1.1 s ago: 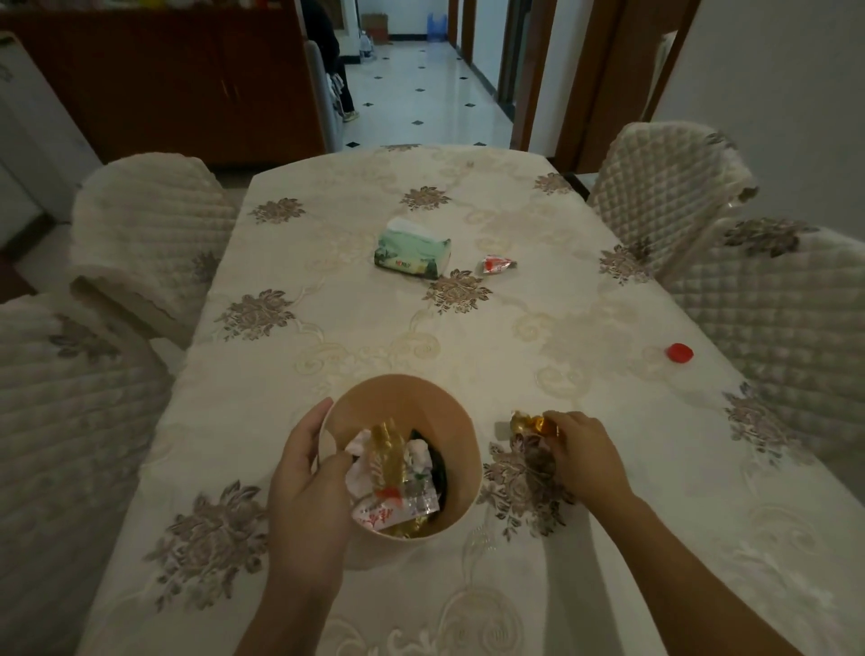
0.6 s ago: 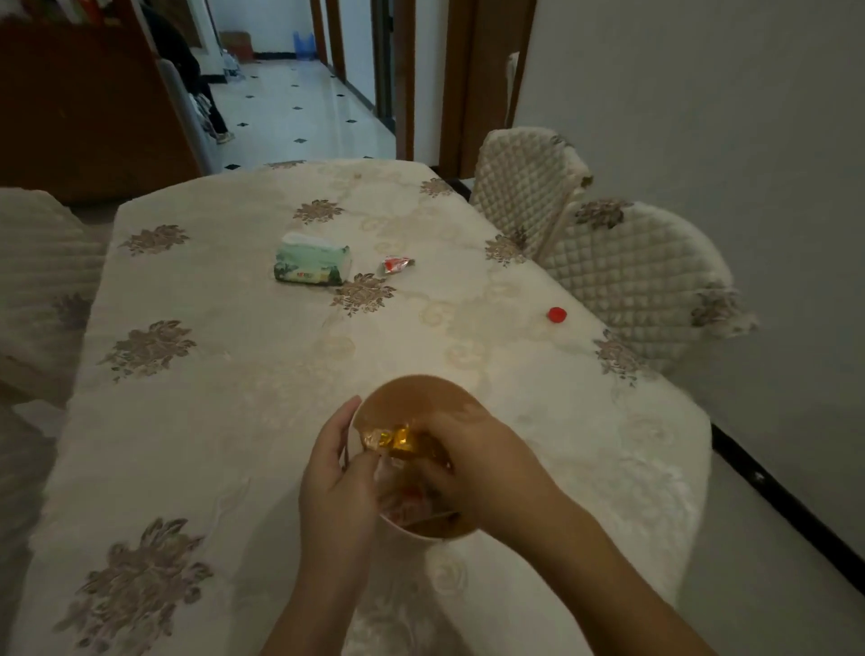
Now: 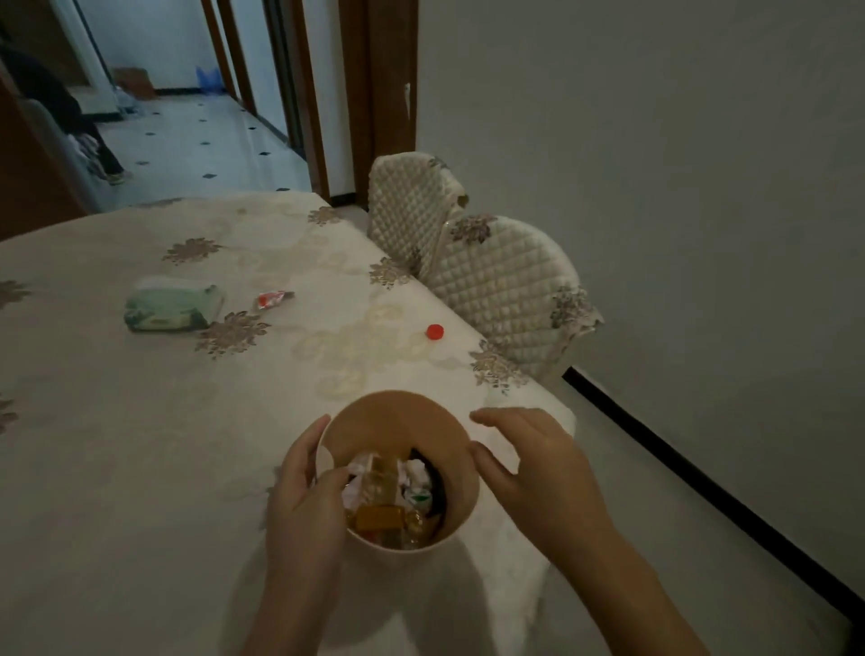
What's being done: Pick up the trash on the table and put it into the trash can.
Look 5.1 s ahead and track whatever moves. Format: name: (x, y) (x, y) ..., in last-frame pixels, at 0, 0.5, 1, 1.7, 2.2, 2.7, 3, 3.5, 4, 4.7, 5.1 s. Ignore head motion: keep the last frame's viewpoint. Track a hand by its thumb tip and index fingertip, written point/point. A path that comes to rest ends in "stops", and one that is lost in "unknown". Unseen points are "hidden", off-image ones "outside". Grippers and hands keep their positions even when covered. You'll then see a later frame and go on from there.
small beige trash can: (397, 473) (440, 401) (350, 381) (356, 348) (358, 353) (316, 372) (287, 359) (273, 357) (285, 369) (409, 638) hidden
gold candy wrapper: (388, 519) (452, 430) (364, 402) (372, 366) (375, 375) (339, 393) (312, 375) (296, 366) (311, 381) (458, 630) hidden
red bottle cap: (434, 331) (434, 331) (434, 331) (426, 325) (350, 336) (340, 369) (308, 352) (292, 346) (305, 356) (420, 567) outside
red and white snack wrapper: (273, 299) (273, 299) (273, 299) (273, 299) (273, 299) (273, 299) (273, 299) (261, 302) (265, 276) (412, 644) hidden
left hand: (344, 460)/(334, 408) (401, 391)/(379, 360) (306, 376)/(274, 352) (316, 353)/(284, 342) (329, 364)/(289, 343) (286, 389)/(232, 379) (257, 359)/(205, 374) (241, 373)/(202, 363) (261, 391)/(211, 381) outside unknown
right hand: (470, 448)/(469, 421) (553, 373)/(557, 322) (460, 345)/(460, 302) (430, 327)/(418, 322) (350, 341)/(320, 326) (325, 299)/(309, 288) (302, 309)/(287, 289) (277, 305)/(261, 289) (269, 268)/(260, 275) (365, 570)/(306, 602) outside

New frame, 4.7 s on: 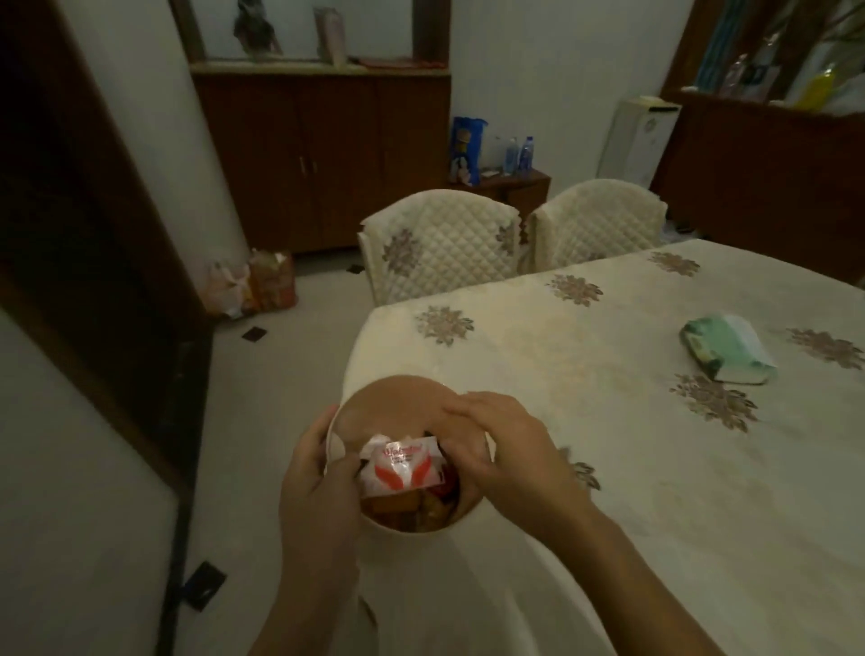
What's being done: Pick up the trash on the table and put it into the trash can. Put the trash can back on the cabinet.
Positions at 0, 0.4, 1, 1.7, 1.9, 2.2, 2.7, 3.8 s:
small beige trash can: (406, 460) (100, 464) (131, 281) (238, 159) (265, 137) (307, 130) (356, 99) (412, 34)
gold candy wrapper: (401, 505) (89, 511) (134, 301) (239, 170) (262, 146) (305, 138) (356, 106) hidden
red bottle cap: (446, 480) (145, 476) (163, 286) (255, 166) (276, 143) (318, 135) (366, 104) hidden
red and white snack wrapper: (403, 465) (92, 470) (132, 283) (240, 160) (264, 137) (307, 130) (358, 99) hidden
left hand: (357, 435)/(350, 396) (41, 441)/(31, 405) (85, 266)/(68, 245) (218, 150)/(214, 132) (247, 127)/(245, 112) (293, 121)/(292, 110) (346, 91)/(344, 81) (403, 22)/(404, 15)
right hand: (444, 423)/(434, 391) (249, 428)/(265, 366) (245, 278)/(258, 241) (296, 173)/(309, 155) (313, 153)/(325, 138) (345, 140)/(360, 132) (387, 105)/(400, 101) (410, 39)/(425, 23)

